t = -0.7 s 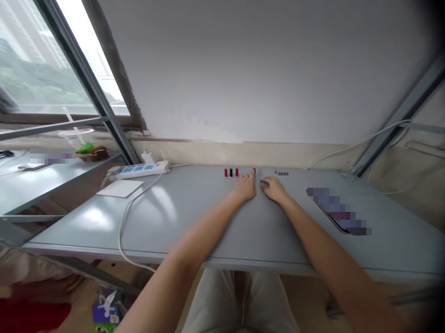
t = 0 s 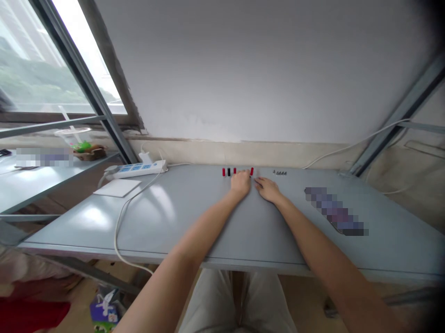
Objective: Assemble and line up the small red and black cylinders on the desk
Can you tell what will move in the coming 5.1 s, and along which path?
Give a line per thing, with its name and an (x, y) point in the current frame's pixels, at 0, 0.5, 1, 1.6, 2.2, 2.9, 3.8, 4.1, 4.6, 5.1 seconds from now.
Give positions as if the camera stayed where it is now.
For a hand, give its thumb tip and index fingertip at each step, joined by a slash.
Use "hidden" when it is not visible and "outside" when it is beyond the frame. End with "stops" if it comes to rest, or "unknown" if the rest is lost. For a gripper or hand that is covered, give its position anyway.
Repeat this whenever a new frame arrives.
small black cylinder: hidden (249, 179) (246, 178) (246, 179) (248, 177) (248, 179) (243, 173) stops
left hand: (250, 178)/(251, 178) (245, 181)/(244, 181) (242, 179)/(241, 179) (242, 179)/(242, 180) (245, 179)/(245, 179) (244, 177)/(245, 176) (230, 173)/(234, 173) (231, 173)/(234, 174) (244, 184)/(246, 187) (245, 188)/(247, 192)
right hand: (256, 184)/(253, 180) (257, 183)/(256, 180) (264, 174)/(263, 176) (263, 174)/(263, 177) (261, 172)/(263, 175) (251, 182)/(252, 181) (244, 180)/(244, 179) (243, 178)/(242, 179) (253, 178)/(252, 181) (252, 176)/(258, 174)

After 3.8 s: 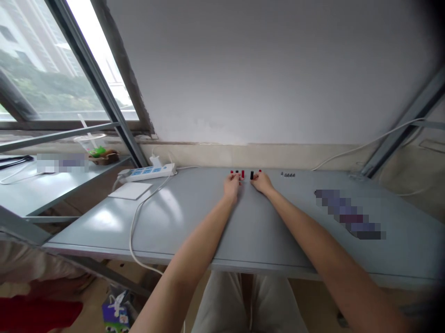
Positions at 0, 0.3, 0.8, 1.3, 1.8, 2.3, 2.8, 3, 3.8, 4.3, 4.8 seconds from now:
small red cylinder: (260, 171) (260, 171) (260, 171) (260, 171) (261, 177) (258, 186) (254, 180) (255, 180) (260, 179) (259, 176) (258, 175)
left hand: (238, 175)/(242, 175) (239, 176)/(242, 176) (252, 186)/(254, 189) (253, 191)/(255, 194) (253, 191)/(256, 192) (252, 186)/(256, 184) (249, 179)/(250, 178) (251, 180)/(251, 179) (250, 184)/(251, 181) (245, 182)/(247, 182) (249, 187)/(249, 190)
right hand: (252, 182)/(252, 181) (250, 180)/(249, 181) (260, 180)/(260, 183) (260, 178)/(265, 176) (259, 182)/(261, 181) (257, 188)/(257, 189) (263, 186)/(262, 183) (263, 185)/(261, 183) (261, 185)/(261, 183) (257, 181)/(258, 181) (257, 182)/(259, 181)

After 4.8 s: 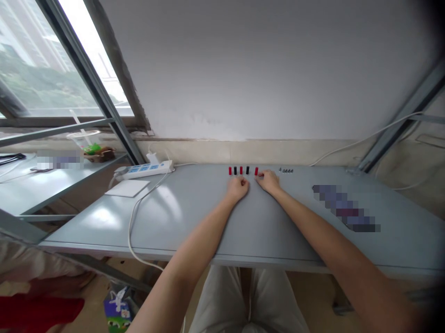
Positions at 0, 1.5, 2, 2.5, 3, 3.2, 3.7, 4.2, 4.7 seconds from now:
small red cylinder: (257, 171) (256, 171) (256, 171) (253, 176) (253, 179) (252, 179) (248, 177) (255, 182) (265, 169)
left hand: (247, 183)/(248, 186) (248, 185)/(249, 188) (248, 185)/(249, 188) (251, 180)/(249, 172) (248, 179)/(250, 177) (247, 178)/(250, 177) (244, 177)/(246, 175) (253, 182)/(255, 181) (251, 184)/(253, 183)
right hand: (256, 178)/(258, 177) (260, 185)/(259, 181) (255, 181)/(259, 177) (254, 180)/(253, 180) (259, 182)/(258, 181) (256, 182)/(255, 180) (260, 180)/(260, 180) (254, 185)/(253, 186) (263, 172)/(264, 173)

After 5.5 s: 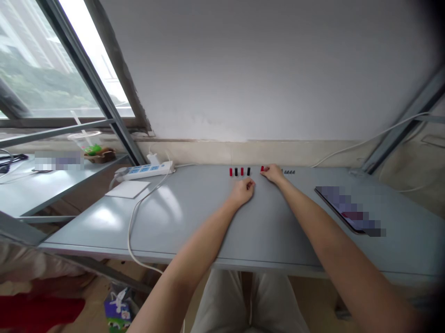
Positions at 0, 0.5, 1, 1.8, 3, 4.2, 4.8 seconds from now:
small black cylinder: (249, 171) (249, 171) (249, 171) (256, 179) (252, 177) (261, 172) (262, 172)
left hand: (252, 186)/(255, 187) (252, 188)/(255, 184) (254, 181)/(250, 163) (251, 178)/(254, 176) (250, 173)/(250, 177) (261, 175)/(260, 174) (263, 175)/(261, 175)
right hand: (261, 173)/(263, 174) (265, 176)/(266, 177) (265, 181)/(264, 183) (262, 174)/(261, 183) (260, 184)/(258, 181) (266, 177)/(267, 177) (265, 176)/(266, 177)

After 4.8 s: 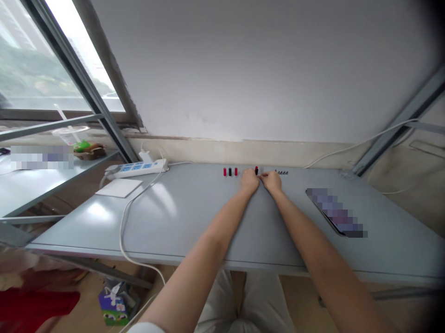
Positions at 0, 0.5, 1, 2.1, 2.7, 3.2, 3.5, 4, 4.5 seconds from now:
small red cylinder: (236, 172) (236, 172) (236, 172) (245, 180) (240, 177) (250, 177) (253, 174) stops
left hand: (257, 176)/(255, 176) (251, 182)/(252, 180) (233, 185)/(234, 187) (241, 178)/(243, 182) (236, 176)/(238, 177) (251, 180)/(250, 181) (253, 176)/(252, 177) (257, 178)/(256, 180) (257, 179)/(254, 177)
right hand: (259, 176)/(260, 177) (260, 179)/(260, 181) (237, 179)/(239, 176) (254, 183)/(253, 182) (253, 185)/(254, 184) (263, 180)/(263, 181) stops

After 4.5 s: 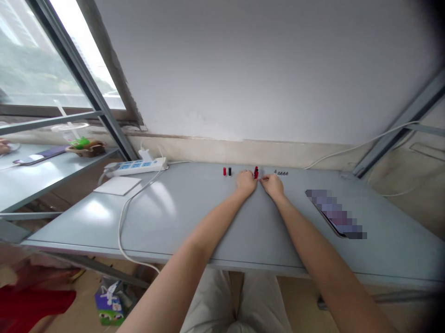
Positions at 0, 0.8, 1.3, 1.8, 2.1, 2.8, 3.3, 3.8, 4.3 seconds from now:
small black cylinder: (230, 171) (240, 175) (247, 177) (247, 176) (247, 175) (244, 175) (243, 173) (245, 175) (255, 176)
left hand: (257, 179)/(254, 177) (231, 176)/(231, 168) (242, 176)/(245, 174) (241, 176)/(245, 174) (241, 176)/(244, 173) (241, 174)/(243, 173) (247, 177)/(246, 178) (247, 180)/(244, 181) (256, 182)/(257, 183)
right hand: (260, 180)/(261, 180) (262, 182)/(262, 185) (256, 176)/(254, 183) (252, 175)/(252, 183) (254, 175)/(253, 179) (252, 178)/(252, 178) (251, 182)/(250, 179) (263, 183)/(263, 181) (262, 181)/(263, 182)

